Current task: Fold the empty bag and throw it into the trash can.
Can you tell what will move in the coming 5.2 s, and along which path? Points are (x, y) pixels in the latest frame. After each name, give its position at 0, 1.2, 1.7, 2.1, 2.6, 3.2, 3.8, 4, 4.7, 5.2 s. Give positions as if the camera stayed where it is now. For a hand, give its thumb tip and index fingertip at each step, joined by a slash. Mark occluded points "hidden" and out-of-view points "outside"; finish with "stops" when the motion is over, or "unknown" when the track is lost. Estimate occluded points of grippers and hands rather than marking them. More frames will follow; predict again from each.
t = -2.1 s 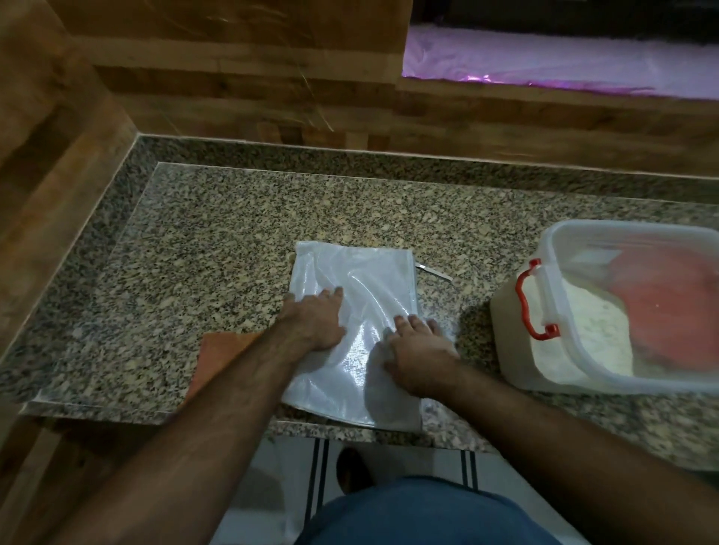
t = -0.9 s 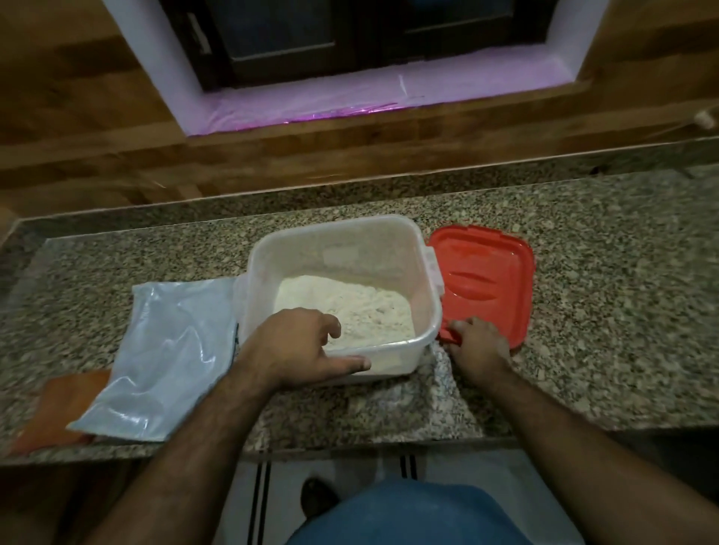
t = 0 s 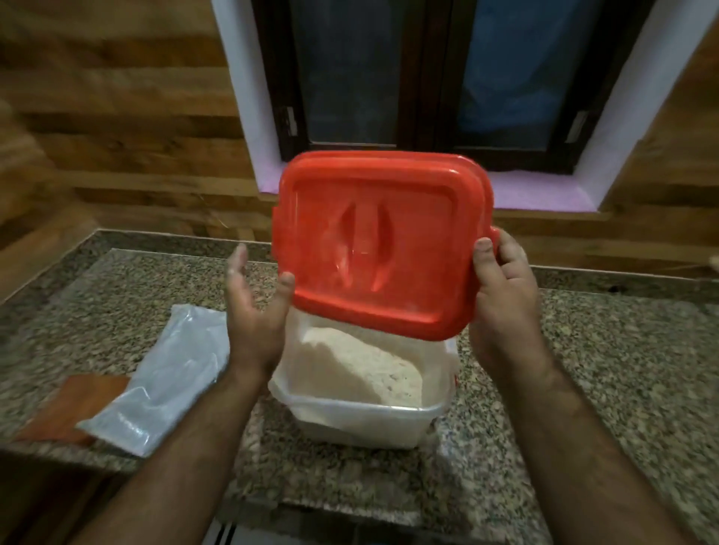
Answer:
empty white plastic bag: (171, 376) (171, 376) (171, 376) (171, 376) (171, 376) (171, 376) (171, 376) (196, 376) (198, 386) (210, 376)
translucent plastic flour container: (363, 380) (363, 380) (363, 380) (347, 412) (361, 364) (372, 297) (382, 291) stops
red container lid: (382, 242) (366, 343) (367, 346) (366, 345) (369, 308) (375, 242) stops
left hand: (293, 273)/(256, 247) (298, 302)/(315, 326) (301, 316)/(281, 332) (332, 346)/(290, 313) (342, 309)/(303, 283) (360, 238)/(321, 221) (257, 379)/(233, 353) (184, 369)/(159, 357) (151, 376)/(154, 366) (154, 371)/(172, 355)
right hand: (483, 242)/(474, 228) (415, 324)/(416, 333) (416, 323)/(443, 348) (387, 349)/(437, 326) (390, 316)/(430, 294) (385, 240)/(423, 235) (312, 377)/(335, 366) (253, 389)/(277, 385) (223, 381)/(237, 380) (246, 384)/(243, 366)

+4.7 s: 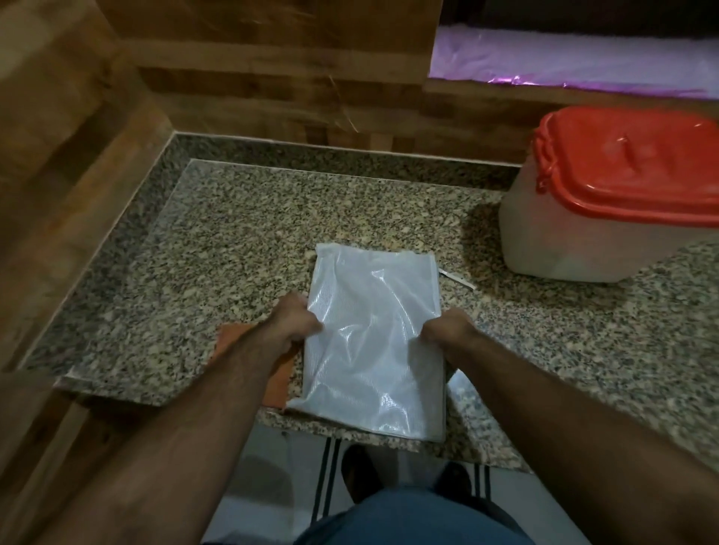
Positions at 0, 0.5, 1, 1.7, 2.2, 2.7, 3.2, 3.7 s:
empty white plastic bag: (372, 339) (380, 325) (386, 325) (386, 350) (385, 348) (381, 314) (380, 298) (401, 371)
left hand: (320, 330)/(318, 317) (324, 324)/(334, 304) (340, 317)/(341, 301) (333, 326)/(338, 318) (343, 277)/(356, 268) (364, 303)/(369, 289) (356, 295)/(358, 280) (342, 362)/(343, 366)
right hand: (422, 342)/(426, 336) (442, 342)/(429, 320) (431, 333)/(431, 308) (445, 322)/(437, 321) (436, 311)/(426, 295) (455, 225)/(437, 257) (406, 321)/(395, 291) (435, 305)/(418, 310)

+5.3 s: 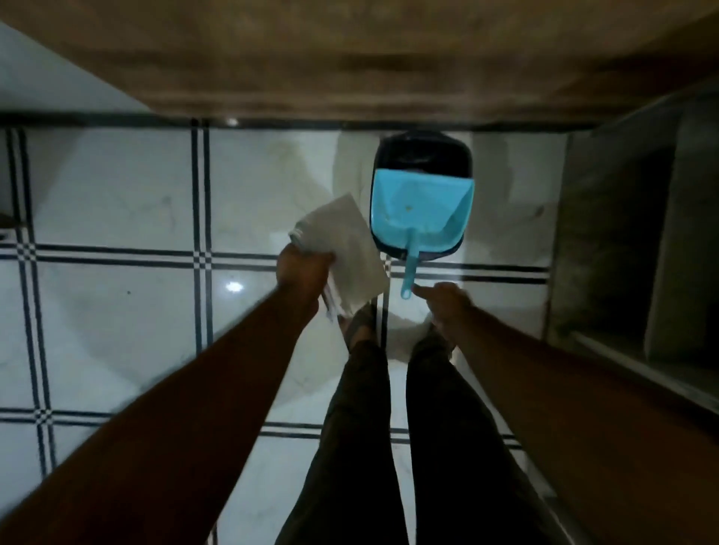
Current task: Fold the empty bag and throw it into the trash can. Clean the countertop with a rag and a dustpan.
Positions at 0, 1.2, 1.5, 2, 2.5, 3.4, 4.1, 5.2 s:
empty white plastic bag: (342, 252) (423, 200) (426, 193) (418, 200) (418, 200) hidden hidden hidden
blue plastic dustpan: (420, 214) (517, 259) (514, 255) (580, 247) hidden hidden outside outside
left hand: (335, 260)/(320, 245) (362, 293)/(347, 297) (364, 290)/(351, 297) unknown
right hand: (409, 278)/(428, 294) (501, 300)/(501, 313) (497, 297)/(498, 308) (561, 312)/(562, 326) outside outside outside outside

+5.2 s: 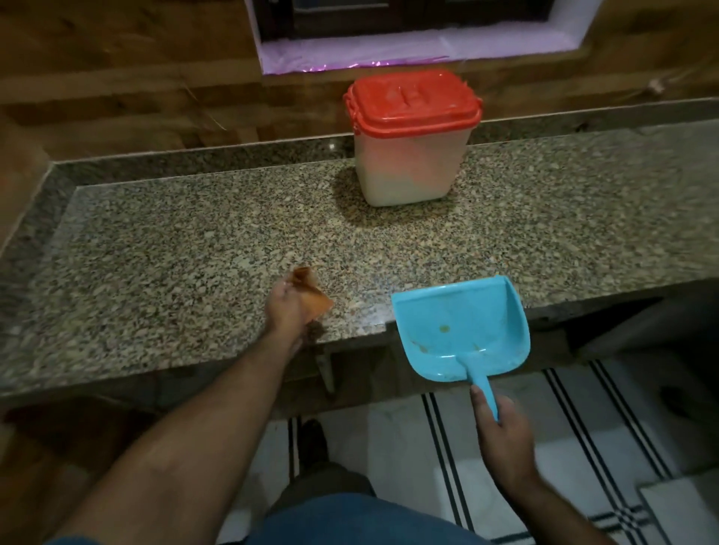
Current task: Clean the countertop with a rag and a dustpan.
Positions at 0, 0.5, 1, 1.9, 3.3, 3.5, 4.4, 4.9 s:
orange rag: (308, 294) (248, 323) (229, 326) (283, 309) (523, 296) (444, 302) (481, 294) (518, 356)
blue plastic dustpan: (462, 329) (474, 383) (465, 369) (460, 372) (527, 326) (508, 327) (533, 362) (570, 396)
left hand: (295, 294)/(303, 275) (230, 319)/(229, 307) (229, 325)/(220, 316) (278, 309)/(276, 300) (515, 303)/(526, 304) (443, 287)/(438, 291) (475, 299)/(486, 301) (514, 334)/(522, 345)
right hand: (476, 391)/(483, 423) (483, 429)/(495, 465) (479, 426)/(488, 462) (475, 424)/(492, 458) (526, 384)/(545, 414) (519, 384)/(543, 412) (536, 405)/(562, 435) (556, 416)/(579, 449)

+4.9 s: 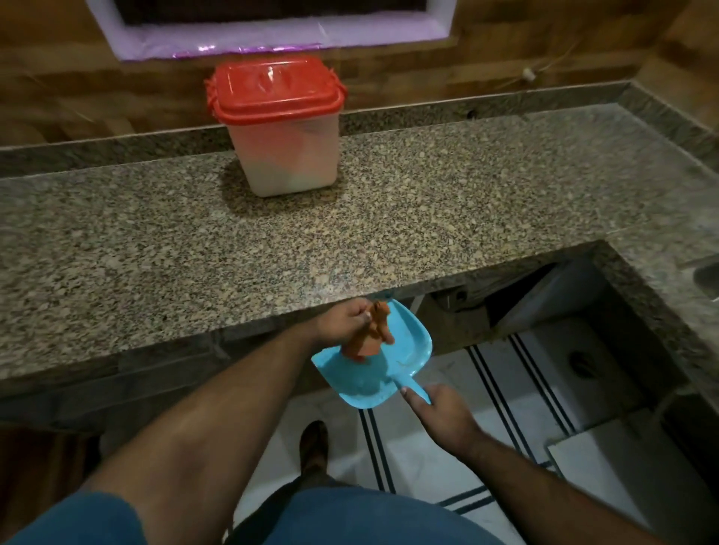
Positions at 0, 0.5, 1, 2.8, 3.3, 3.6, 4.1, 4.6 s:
orange rag: (370, 331) (150, 473) outside outside outside outside outside (8, 364)
blue plastic dustpan: (376, 362) (280, 413) outside outside stops
left hand: (366, 311)/(374, 321) (112, 448)/(156, 448) outside outside outside outside outside outside
right hand: (404, 385)/(424, 413) (315, 432)/(350, 445) outside outside outside outside outside (17, 343)/(9, 339)

